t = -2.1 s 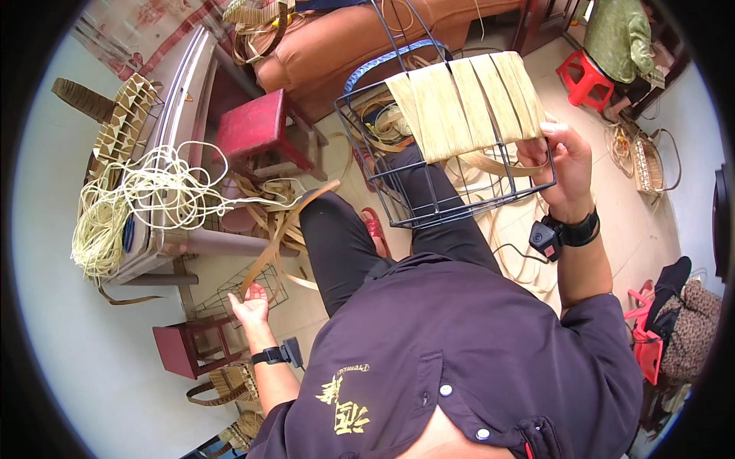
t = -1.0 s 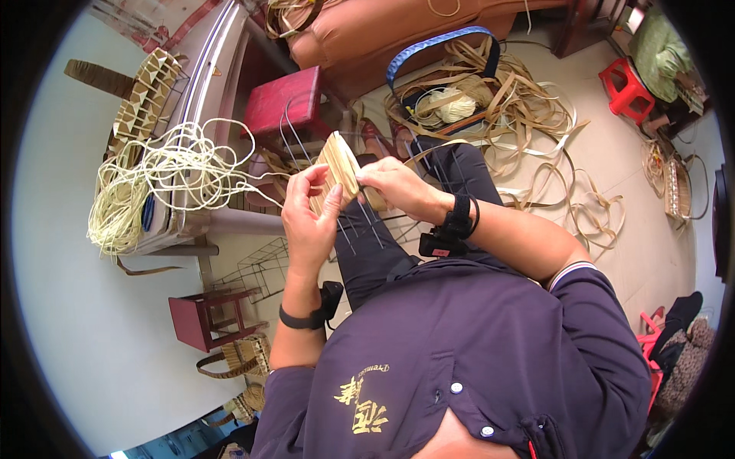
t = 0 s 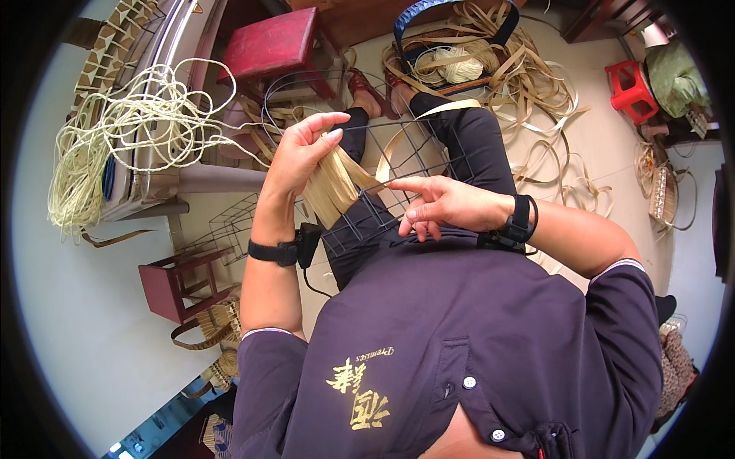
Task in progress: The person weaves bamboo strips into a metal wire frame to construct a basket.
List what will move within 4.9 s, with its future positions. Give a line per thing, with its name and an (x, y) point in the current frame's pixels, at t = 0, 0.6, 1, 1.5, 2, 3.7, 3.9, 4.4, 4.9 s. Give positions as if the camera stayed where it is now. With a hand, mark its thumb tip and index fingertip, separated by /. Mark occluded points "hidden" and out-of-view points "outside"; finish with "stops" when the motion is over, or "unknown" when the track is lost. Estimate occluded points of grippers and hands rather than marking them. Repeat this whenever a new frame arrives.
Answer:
black wire basket frame, partly woven: (373, 178) (377, 171) (373, 168) (376, 164) (375, 166) (385, 170) (386, 170) (388, 168) (398, 169)
long flat tan bamboo strip: (385, 161) (389, 180) (383, 189) (378, 195) (417, 216) (507, 202) (499, 205) (464, 198) (476, 209)
left hand: (341, 133)/(349, 118) (341, 121)/(351, 112) (352, 202)/(363, 174) (352, 176)/(363, 156) (360, 197)/(370, 184) (358, 173)/(359, 172) (358, 170)/(359, 169) (338, 175)/(343, 171) (351, 168)/(356, 163)
right hand: (407, 214)/(389, 183) (384, 191)/(387, 204) (385, 187)/(383, 199) (381, 204)/(380, 216) (481, 261)/(475, 259) unknown

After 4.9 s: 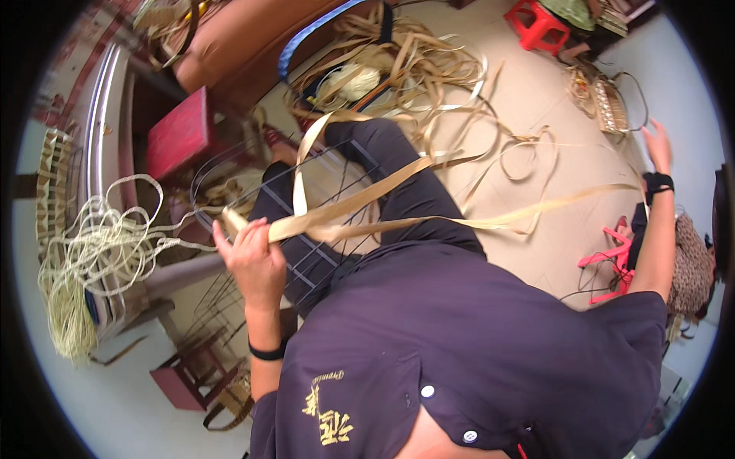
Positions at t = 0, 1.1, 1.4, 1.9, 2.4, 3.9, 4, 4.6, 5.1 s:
long flat tan bamboo strip: (390, 224) (405, 183) (398, 222) (375, 211) (399, 216) (416, 182) (418, 182) (332, 204) (357, 201)
right hand: (652, 136)/(657, 128) (633, 117)/(628, 109) (614, 103)/(611, 90) (439, 188)/(442, 186) (587, 93)/(586, 78) (563, 119)/(556, 123) (587, 109)/(579, 111) (368, 239)/(349, 214) (660, 142)/(661, 137)

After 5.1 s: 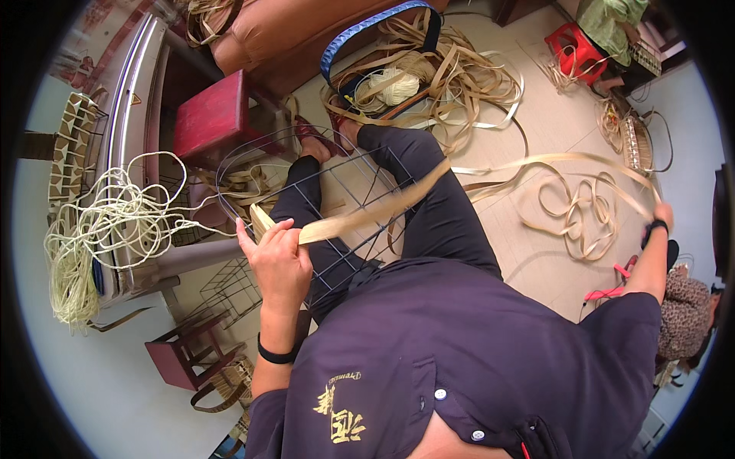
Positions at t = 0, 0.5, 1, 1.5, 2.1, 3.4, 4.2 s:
black wire basket frame, partly woven: (327, 212) (332, 216) (326, 225) (321, 241) (317, 250) (334, 229) (347, 225)
long flat tan bamboo strip: (379, 210) (356, 225) (342, 256) (296, 226) (295, 249) (326, 209) (332, 259)
left hand: (302, 236)/(301, 236) (305, 239)/(304, 239) (299, 231)/(270, 186) (275, 240)/(277, 224) (273, 239)/(258, 227) (251, 231)/(267, 245) (282, 255)/(301, 242)
right hand: (659, 193)/(660, 189) (410, 237)/(375, 196) (390, 254)/(390, 246) (279, 205)/(274, 195) (259, 229)/(269, 231) (366, 278)/(326, 255) (347, 266)/(345, 279)

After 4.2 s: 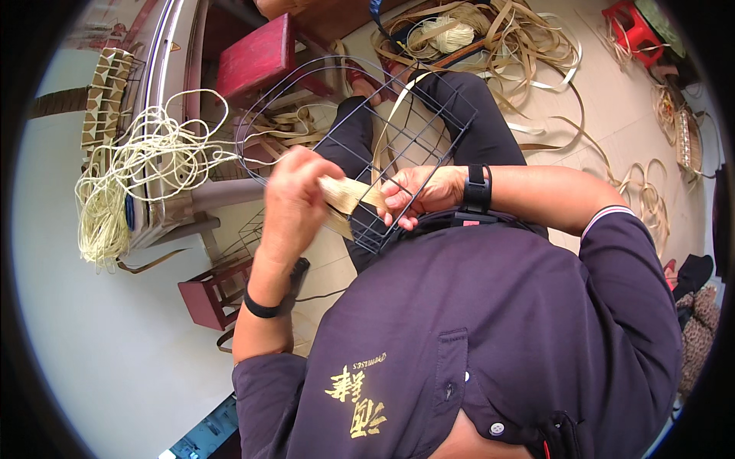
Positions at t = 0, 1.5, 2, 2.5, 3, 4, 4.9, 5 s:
black wire basket frame, partly woven: (385, 158) (350, 186) (365, 187) (370, 182) (367, 183) (356, 187) stops
long flat tan bamboo strip: (370, 193) (351, 231) (338, 196) (337, 192) (333, 192) (324, 187) (326, 186) (324, 192)
left hand: (315, 183)/(334, 171) (333, 223)/(342, 212) (308, 185)/(310, 174) (312, 175)/(313, 169) (306, 176)/(309, 177) (297, 197)/(300, 203) (310, 191)/(306, 183) (306, 192)/(305, 184)
right hand: (384, 200)/(383, 214) (296, 199)/(307, 196) (313, 178)/(311, 176) (333, 169)/(311, 158) (306, 175)/(306, 170) (289, 172)/(317, 179) (291, 170)/(310, 177) (295, 167)/(307, 174)

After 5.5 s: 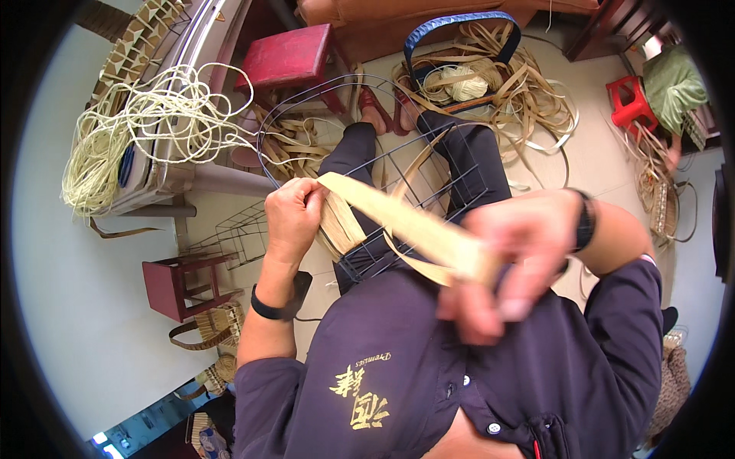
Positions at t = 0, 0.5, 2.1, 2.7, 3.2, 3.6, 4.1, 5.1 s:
long flat tan bamboo strip: (419, 227) (513, 116) (471, 219) (454, 242) (473, 247) (406, 240) (502, 242) (559, 165)
left hand: (320, 188)/(320, 186) (328, 185)/(327, 182) (328, 185)/(326, 182) (324, 186)/(322, 184) (330, 181)/(329, 179) (322, 181)/(319, 181) (325, 182)/(324, 184) (315, 173)/(314, 179)

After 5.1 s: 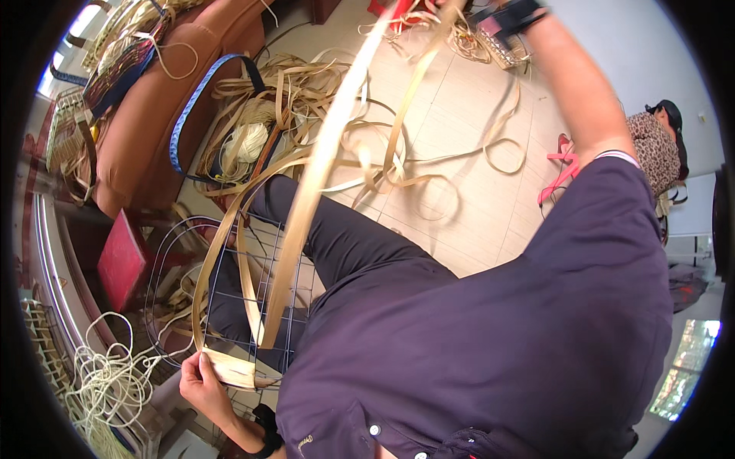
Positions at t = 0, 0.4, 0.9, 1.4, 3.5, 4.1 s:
long flat tan bamboo strip: (316, 172) (347, 296) (275, 338) (381, 239) (205, 254) (205, 272)
right hand: outside (353, 39)/(337, 27) (284, 332)/(295, 325) outside outside (332, 308)/(311, 325)

